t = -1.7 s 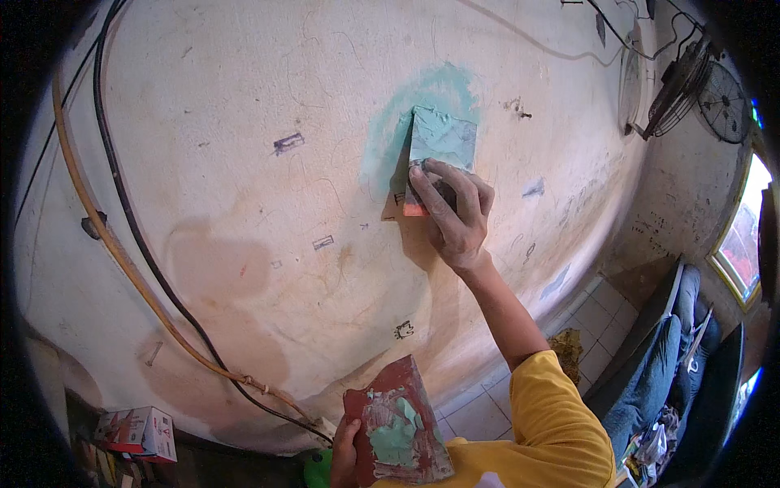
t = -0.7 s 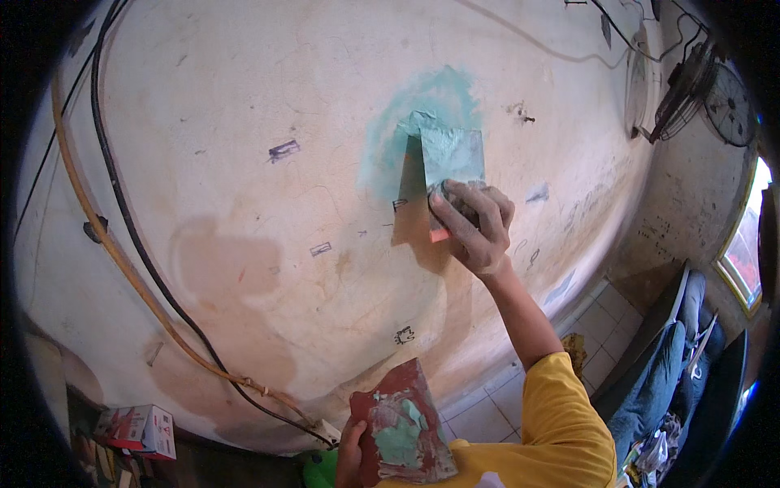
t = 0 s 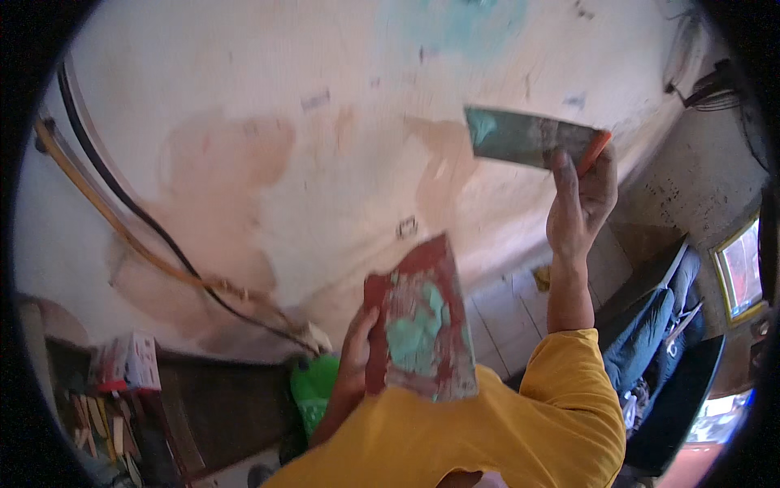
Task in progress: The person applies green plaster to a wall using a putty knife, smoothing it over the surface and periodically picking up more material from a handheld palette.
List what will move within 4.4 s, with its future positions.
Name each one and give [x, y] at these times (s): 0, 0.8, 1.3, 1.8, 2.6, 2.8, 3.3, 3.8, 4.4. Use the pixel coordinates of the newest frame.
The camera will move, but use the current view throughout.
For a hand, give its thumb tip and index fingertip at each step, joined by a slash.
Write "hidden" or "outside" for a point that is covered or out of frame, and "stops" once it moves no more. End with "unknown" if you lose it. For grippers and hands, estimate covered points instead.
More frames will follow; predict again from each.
putty knife with orange handle: [534, 139] [537, 298] [505, 247] [502, 264] [507, 338] [516, 291] [516, 298] [559, 209] [537, 10]
red plaster palette board: [419, 325] [429, 323] [442, 330] [444, 335] [441, 338] [445, 338] [439, 316] [416, 313] [392, 310]
left hand: [377, 308]/[392, 289] [389, 313]/[396, 294] [406, 307]/[400, 284] [415, 306]/[416, 288] [416, 318]/[422, 308] [420, 320]/[427, 310] [414, 315]/[424, 309] [369, 321]/[370, 302] [339, 331]/[337, 307]
right hand: [560, 156]/[569, 142] [555, 324]/[552, 306] [514, 239]/[505, 213] [507, 253]/[497, 231] [506, 321]/[491, 304] [528, 281]/[519, 267] [535, 311]/[528, 310] [580, 210]/[580, 189] [570, 6]/outside

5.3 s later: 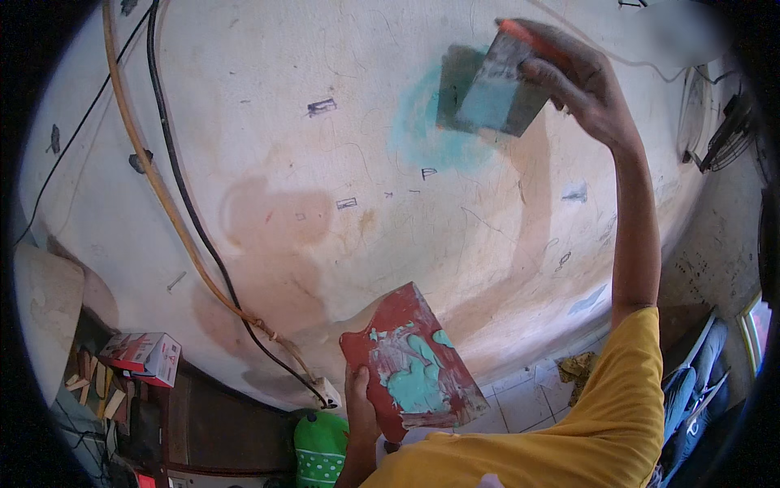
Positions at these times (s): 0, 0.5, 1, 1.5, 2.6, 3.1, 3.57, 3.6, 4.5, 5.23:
putty knife with orange handle: [509, 81] [503, 79] [494, 85] [515, 89] [491, 82] [485, 57] [488, 45] [486, 57] [490, 53] [508, 76]
right hand: [529, 60]/[510, 19] [523, 63]/[509, 21] [518, 69]/[503, 27] [539, 70]/[525, 41] [514, 64]/[501, 28] [495, 21]/outside [500, 4]/outside [496, 16]/outside [506, 16]/outside [529, 52]/[515, 24]

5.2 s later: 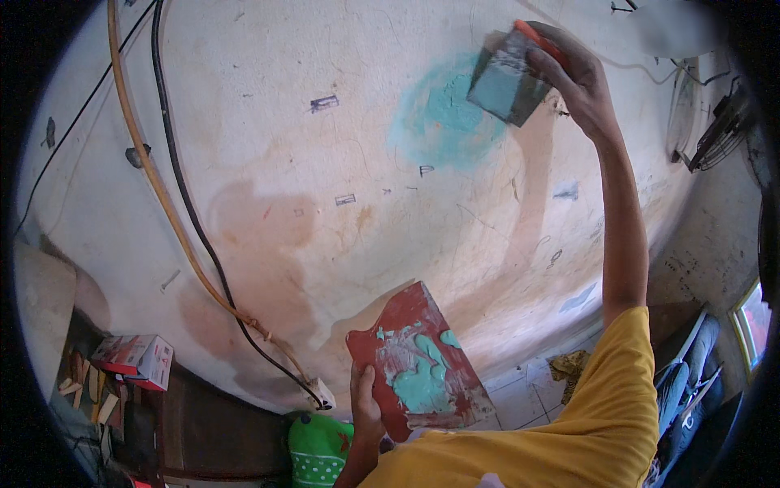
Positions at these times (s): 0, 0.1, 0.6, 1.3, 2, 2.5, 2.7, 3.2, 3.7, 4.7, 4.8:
putty knife with orange handle: [514, 76] [528, 75] [530, 125] [548, 103] [512, 96] [460, 139] [459, 138] [460, 140] [482, 170] [530, 174] [521, 174]
red plaster palette board: [418, 364] [418, 364] [417, 360] [416, 359] [416, 361] [417, 363] [415, 364] [418, 365] [415, 368] [408, 377] [407, 378]
right hand: [536, 53]/[522, 26] [550, 56]/[539, 31] [564, 109]/[562, 88] [584, 101]/[589, 85] [538, 96]/[545, 78] [455, 175]/[470, 187] [456, 178]/[459, 177] [456, 182]/[456, 175] [479, 210]/[482, 209] [550, 189]/[559, 178] [540, 187]/[549, 179]

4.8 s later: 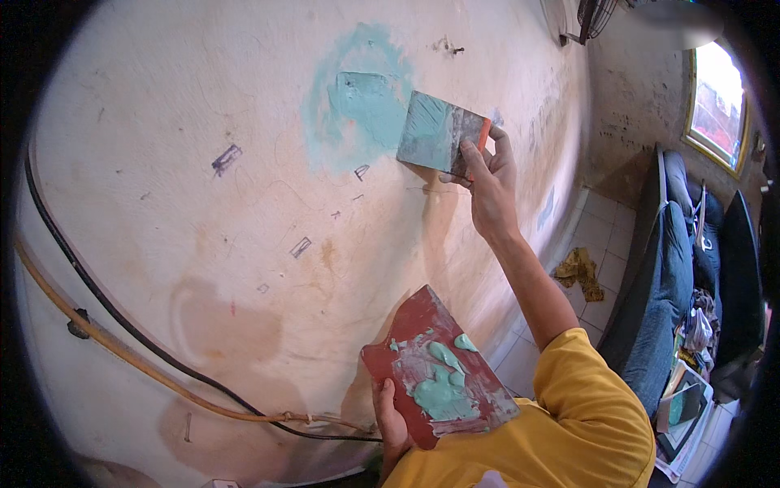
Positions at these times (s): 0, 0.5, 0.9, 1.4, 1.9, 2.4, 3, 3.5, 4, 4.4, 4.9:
putty knife with orange handle: [442, 135] [412, 113] [443, 79] [369, 120] [372, 201] [385, 87] [382, 232] [458, 143] [422, 144] [482, 113] [417, 116]
left hand: [385, 380]/[392, 363] [390, 378]/[391, 357] [391, 378]/[393, 358] [391, 373]/[392, 351] stops
right hand: [468, 140]/[473, 125] [440, 117]/[443, 107] [466, 99]/[489, 71] [373, 165]/[360, 141] [405, 232]/[372, 216] [406, 128]/[386, 107] [413, 254]/[387, 241] [482, 146]/[483, 135] [449, 154]/[453, 144] [515, 131]/[517, 117] [427, 150]/[428, 148]

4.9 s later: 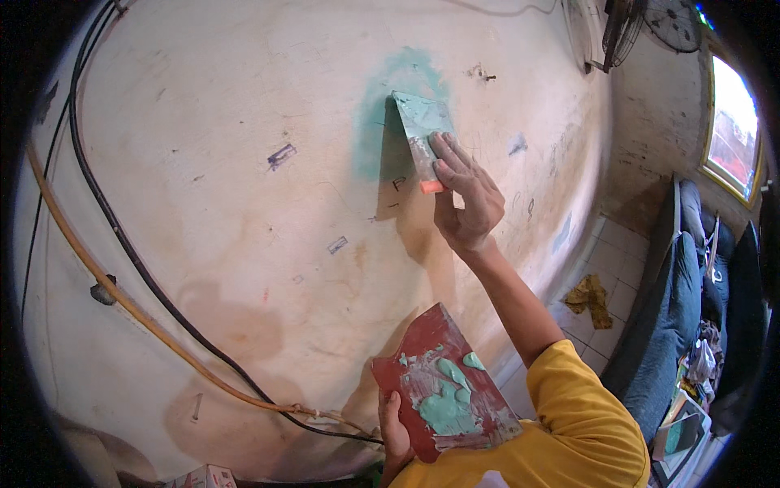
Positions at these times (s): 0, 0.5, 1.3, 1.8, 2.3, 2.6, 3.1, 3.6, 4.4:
putty knife with orange handle: [429, 139] [438, 152] [478, 116] [470, 102] [448, 113] [433, 140] [433, 174] [474, 176] [419, 179]
right hand: [437, 171]/[439, 167] [447, 182]/[451, 180] [484, 124]/[493, 123] [483, 114]/[493, 114] [466, 134]/[479, 139] [448, 164]/[458, 173] [449, 204]/[445, 197] [490, 191]/[492, 188] [438, 204]/[421, 195]

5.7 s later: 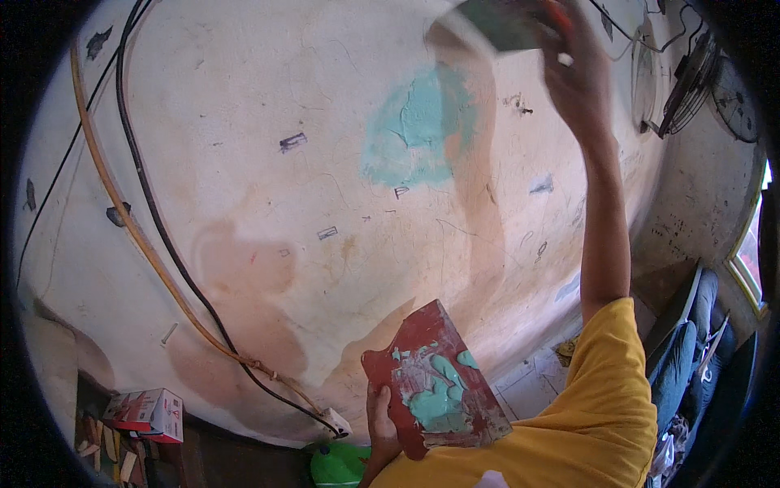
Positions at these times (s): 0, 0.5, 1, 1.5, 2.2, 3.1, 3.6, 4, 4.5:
putty knife with orange handle: [514, 22] [526, 142] [554, 139] [498, 331] [534, 384] [562, 301] [541, 331] [531, 327] [541, 316]
red plaster palette board: [434, 383] [429, 388] [425, 388] [445, 387] [474, 386] [516, 386] [497, 387] [495, 391] [482, 395]
left hand: [384, 386]/[385, 366] [379, 388]/[382, 367] [376, 384]/[383, 362] [393, 378]/[397, 359] [430, 383]/[434, 366] [477, 375]/[480, 362] [460, 379]/[463, 365] [460, 381]/[462, 366] [466, 381]/[477, 366]
right hand: [544, 34]/outside [546, 153]/[552, 139] [572, 154]/[584, 140] [519, 313]/[499, 301] [546, 366]/[538, 356] [562, 301]/[549, 306] [555, 322]/[545, 324] [544, 318]/[535, 318] [567, 340]/[549, 333]

